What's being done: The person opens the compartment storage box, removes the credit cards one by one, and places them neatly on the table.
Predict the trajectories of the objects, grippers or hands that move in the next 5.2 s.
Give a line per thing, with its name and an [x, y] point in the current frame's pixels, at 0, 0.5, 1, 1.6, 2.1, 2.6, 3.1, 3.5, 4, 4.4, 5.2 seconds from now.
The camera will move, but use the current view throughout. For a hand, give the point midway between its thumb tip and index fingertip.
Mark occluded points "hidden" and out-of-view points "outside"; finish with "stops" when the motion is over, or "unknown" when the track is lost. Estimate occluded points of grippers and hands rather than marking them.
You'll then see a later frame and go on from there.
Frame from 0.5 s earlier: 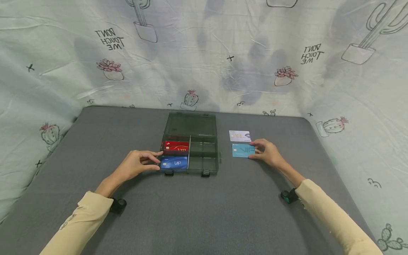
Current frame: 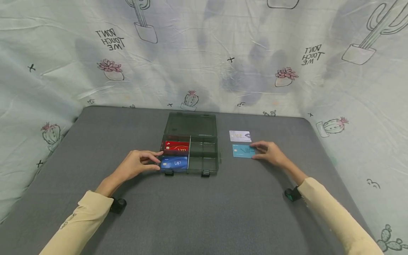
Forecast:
right hand: [250, 153] [249, 152] [249, 152] [250, 152] [257, 145] [247, 155] [237, 162] [227, 165] [216, 166] [201, 163] [180, 160]

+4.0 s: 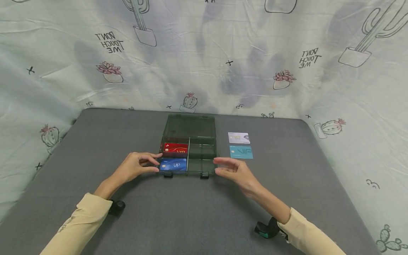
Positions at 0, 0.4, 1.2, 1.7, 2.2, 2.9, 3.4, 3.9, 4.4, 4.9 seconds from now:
right hand: [213, 167] [199, 164] [178, 161] [180, 164] [179, 167] [181, 160] [181, 163] [179, 156] [172, 164] [181, 158]

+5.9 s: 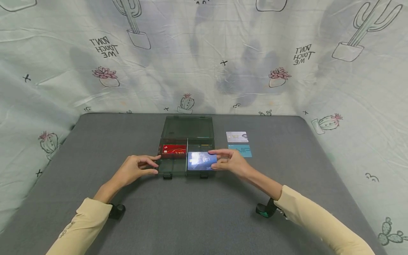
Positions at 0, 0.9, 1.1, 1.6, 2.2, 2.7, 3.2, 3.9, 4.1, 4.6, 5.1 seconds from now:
dark blue VIP card: [202, 161] [230, 167] [235, 168] [243, 170] [247, 172] [247, 171] [246, 167] [246, 165] [245, 165] [243, 167] [243, 167]
right hand: [208, 161] [236, 167] [241, 168] [250, 171] [254, 174] [254, 172] [254, 167] [252, 165] [251, 166] [248, 167] [249, 169]

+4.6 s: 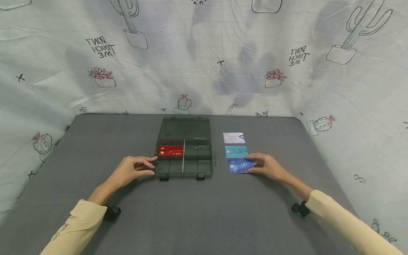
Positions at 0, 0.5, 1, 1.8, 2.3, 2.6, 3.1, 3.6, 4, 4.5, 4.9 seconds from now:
right hand: [246, 166] [247, 168] [249, 165] [234, 152] [213, 145] [202, 141] [182, 143] [176, 148] [178, 153] stops

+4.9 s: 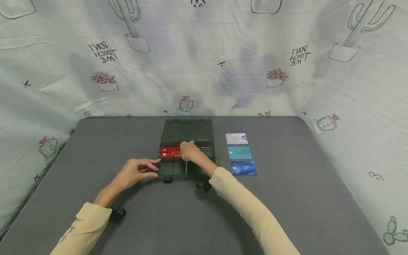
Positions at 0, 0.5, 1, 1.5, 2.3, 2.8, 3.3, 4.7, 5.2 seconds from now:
red VIP card: [172, 152] [172, 150] [172, 148] [176, 147] [190, 149] [205, 153] [218, 162] [248, 188] [254, 190]
right hand: [181, 156] [175, 150] [172, 147] [179, 144] [195, 146] [211, 151] [225, 161] [254, 187] [262, 190]

